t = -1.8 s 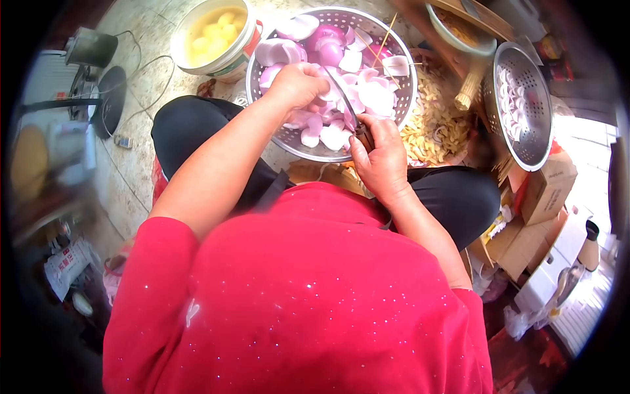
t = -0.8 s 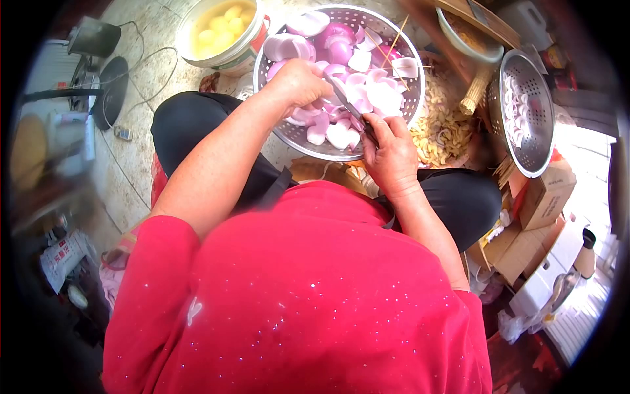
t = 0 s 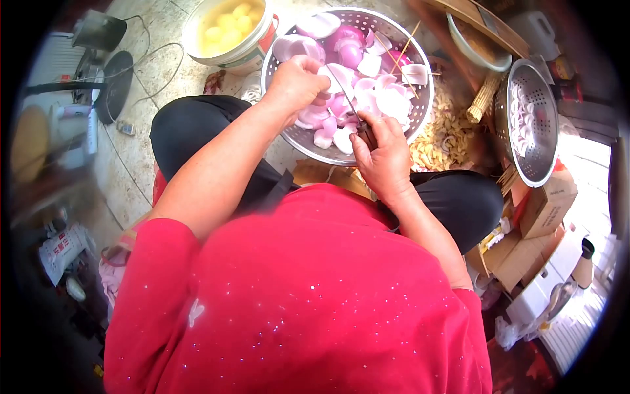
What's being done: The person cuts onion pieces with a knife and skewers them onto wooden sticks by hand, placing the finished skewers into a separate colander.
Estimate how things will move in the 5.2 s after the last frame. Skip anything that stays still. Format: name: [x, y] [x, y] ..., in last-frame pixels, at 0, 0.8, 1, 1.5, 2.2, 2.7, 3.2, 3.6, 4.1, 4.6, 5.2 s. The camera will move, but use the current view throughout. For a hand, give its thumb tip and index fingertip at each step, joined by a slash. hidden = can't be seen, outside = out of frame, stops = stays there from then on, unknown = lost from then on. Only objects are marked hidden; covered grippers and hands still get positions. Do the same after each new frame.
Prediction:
curved knife with wooden handle: [355, 112] [360, 113] [367, 114] [390, 107] [372, 113] [371, 115] [368, 111] [362, 114] [372, 110] [362, 111] [365, 126]
small pale onion piece: [333, 79] [348, 112] [348, 103] hidden hidden hidden hidden hidden hidden hidden hidden
small pale onion piece: hidden hidden hidden [321, 97] [334, 82] [346, 87] [340, 96] [336, 101] [348, 117] [341, 76] [354, 103]
left hand: [328, 82]/[325, 73] [343, 107]/[344, 100] [344, 103]/[346, 96] [318, 77]/[317, 70] [330, 71]/[335, 78] [343, 69]/[354, 82] [344, 88]/[346, 90] [334, 91]/[334, 101] [343, 113]/[351, 110] [336, 77]/[332, 68] [349, 104]/[350, 99]
right hand: [356, 138]/[364, 114] [358, 137]/[365, 115] [361, 134]/[371, 113] [381, 129]/[394, 110] [369, 135]/[378, 113] [371, 136]/[379, 114] [377, 133]/[380, 114] [372, 137]/[372, 119] [372, 131]/[377, 110] [363, 138]/[370, 115] [364, 153]/[371, 131]

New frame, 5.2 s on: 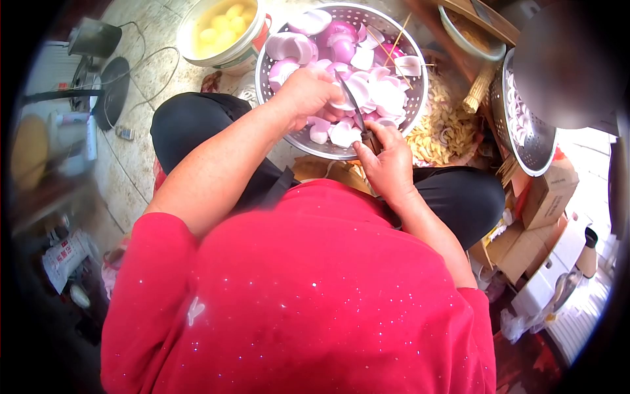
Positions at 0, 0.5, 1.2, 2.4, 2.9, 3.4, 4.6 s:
curved knife with wooden handle: [359, 118] [386, 110] [417, 102] [357, 104] [351, 102] [355, 100] [367, 96]
small purple onion wedge: [343, 50] [343, 50] [345, 49] [335, 118] [326, 113] [308, 94] [333, 103]
left hand: [342, 97]/[343, 92] [342, 87]/[343, 74] [332, 59]/[343, 43] [336, 117]/[336, 110] [304, 91]/[321, 98] [302, 91]/[316, 79] [338, 121]/[332, 88]
right hand: [359, 146]/[366, 123] [378, 137]/[387, 120] [408, 129]/[420, 112] [342, 114]/[344, 107] [345, 111]/[340, 101] [337, 113]/[344, 108] [348, 114]/[356, 104]

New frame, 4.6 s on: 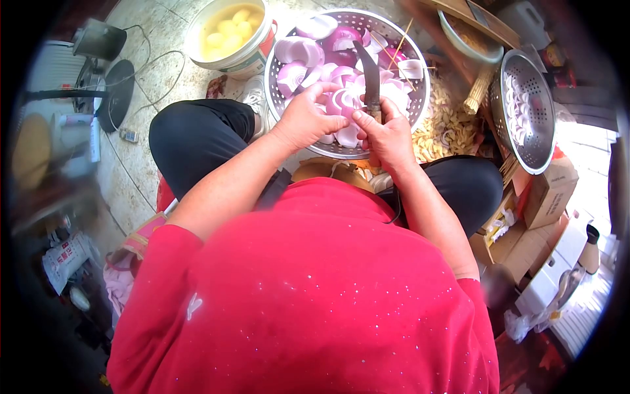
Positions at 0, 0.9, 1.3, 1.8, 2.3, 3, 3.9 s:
curved knife with wooden handle: [373, 97] [352, 113] [359, 116] [381, 124] [370, 121] [387, 119] [360, 122]
small purple onion wedge: [341, 103] [327, 96] [335, 99] [361, 115] [355, 101] hidden hidden
left hand: [345, 121]/[339, 90] [328, 95]/[328, 85] [334, 94]/[334, 91] [359, 115]/[360, 108] [350, 100]/[347, 96] [342, 104]/[339, 95] [340, 96]/[335, 92]
right hand: [356, 113]/[362, 104] [357, 140]/[363, 121] [363, 143]/[368, 125] [375, 147]/[384, 129] [370, 147]/[376, 128] [380, 139]/[387, 125] [365, 150]/[369, 131]

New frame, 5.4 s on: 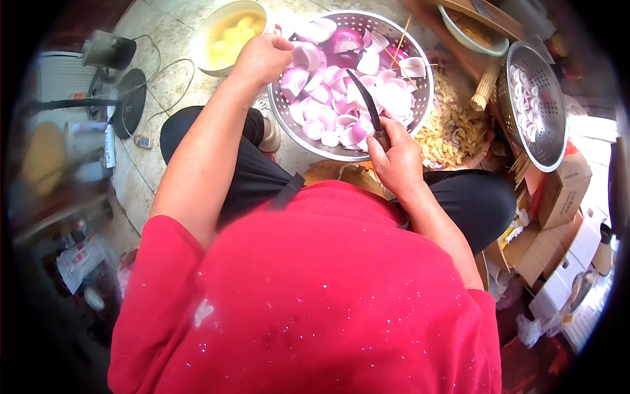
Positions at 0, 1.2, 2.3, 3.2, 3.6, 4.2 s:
curved knife with wooden handle: [374, 116] [364, 137] [360, 148] [325, 119] [334, 129] [334, 129]
large layered onion wedge: [306, 57] [314, 60] [348, 112] [288, 85] [310, 95] [305, 97]
left hand: [290, 57]/[291, 51] [305, 59]/[301, 62] [344, 120]/[354, 113] [295, 98]/[296, 80] [317, 122]/[320, 85] [307, 120]/[319, 94]
right hand: [372, 137]/[378, 120] [363, 151]/[365, 129] [354, 138]/[355, 126] [331, 111]/[333, 95] [325, 127]/[318, 112] [332, 117]/[330, 108]

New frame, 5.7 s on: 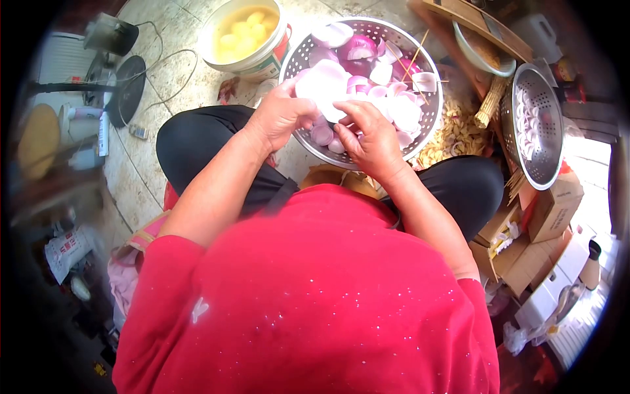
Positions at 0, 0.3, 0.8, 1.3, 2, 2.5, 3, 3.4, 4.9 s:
curved knife with wooden handle: [352, 136] [350, 150] [350, 138] [357, 148] [409, 152] [399, 141] [395, 140] [395, 141] [388, 140]
large layered onion wedge: [321, 91] [334, 113] [321, 99] [302, 78] [328, 70] [380, 108] [379, 108] [379, 119] [372, 102]
broad cupped onion layer: hidden hidden [342, 99] [344, 147] stops
left hand: [315, 104]/[320, 83] [321, 138]/[341, 113] [320, 118]/[332, 100] [303, 87]/[299, 69] [326, 79]/[319, 60] [373, 110]/[376, 100] [370, 108]/[373, 94] [369, 122]/[376, 107] [369, 104]/[371, 91]
right hand: [340, 129]/[340, 106] [336, 141]/[332, 130] [352, 121]/[351, 115] [356, 151]/[359, 137] [424, 169]/[415, 158] [395, 169]/[409, 154] [391, 170]/[405, 154] [390, 168]/[400, 154] [381, 170]/[391, 155]

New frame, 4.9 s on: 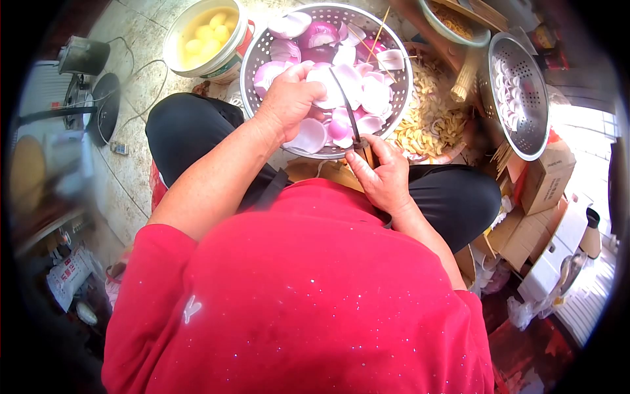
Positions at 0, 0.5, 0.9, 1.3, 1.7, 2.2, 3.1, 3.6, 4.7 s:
curved knife with wooden handle: [353, 124] [354, 127] [366, 124] [355, 126] [356, 126] [348, 118] [363, 109] [341, 129] [356, 123]
large layered onion wedge: [332, 87] [342, 107] [341, 112] [333, 94] [340, 122] [329, 130] hidden hidden hidden
broad cupped onion layer: [307, 136] [307, 136] [307, 136] [307, 136] [307, 136] [307, 135] [306, 135] [320, 94] [337, 126]
left hand: [327, 89]/[330, 76] [337, 110]/[341, 98] [340, 116]/[344, 100] [333, 97]/[334, 83] [341, 114]/[344, 106] [332, 132]/[338, 123] [289, 131]/[281, 120] [312, 100]/[307, 86] [328, 122]/[335, 111]
right hand: [350, 156]/[359, 138] [349, 158]/[359, 143] [357, 152]/[366, 140] [351, 159]/[363, 138] [351, 157]/[363, 137] [343, 146]/[353, 126] [352, 140]/[362, 126] [343, 159]/[353, 139] [351, 151]/[362, 138]

